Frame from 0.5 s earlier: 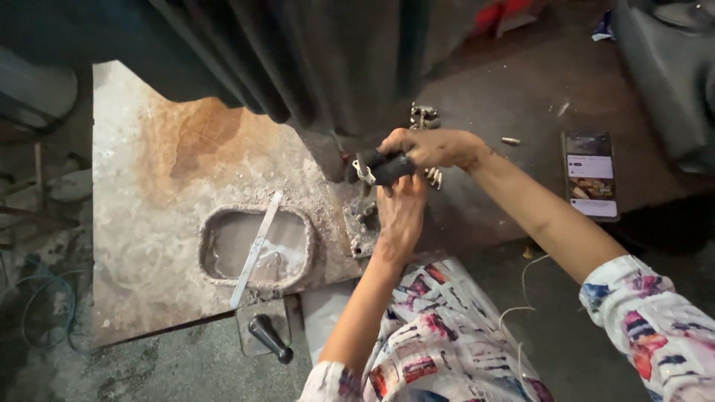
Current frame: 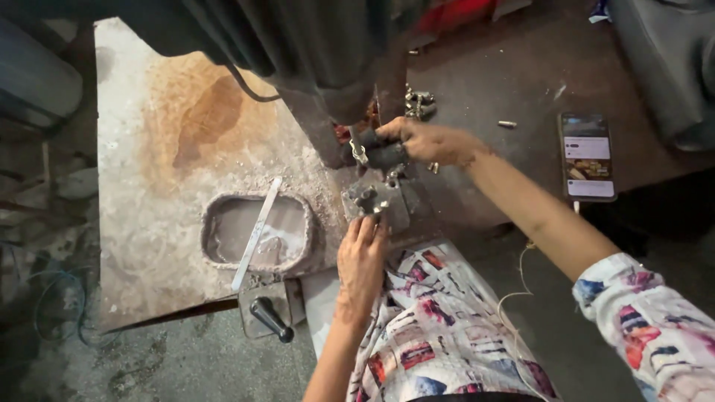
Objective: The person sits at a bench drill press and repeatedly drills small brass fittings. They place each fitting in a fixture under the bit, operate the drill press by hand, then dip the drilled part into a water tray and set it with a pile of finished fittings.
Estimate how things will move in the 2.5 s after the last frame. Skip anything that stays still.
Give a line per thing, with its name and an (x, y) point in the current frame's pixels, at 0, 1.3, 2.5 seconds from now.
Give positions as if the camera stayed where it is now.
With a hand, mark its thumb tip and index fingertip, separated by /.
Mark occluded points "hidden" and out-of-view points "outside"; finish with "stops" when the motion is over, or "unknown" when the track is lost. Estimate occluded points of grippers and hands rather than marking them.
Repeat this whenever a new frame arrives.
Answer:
black drill press feed handle: (382, 152) (381, 180) (385, 179)
left hand: (383, 236)/(386, 218) (290, 230)/(288, 222) (378, 249)/(371, 240)
right hand: (393, 157)/(377, 138) (377, 189)/(359, 169) (382, 189)/(367, 168)

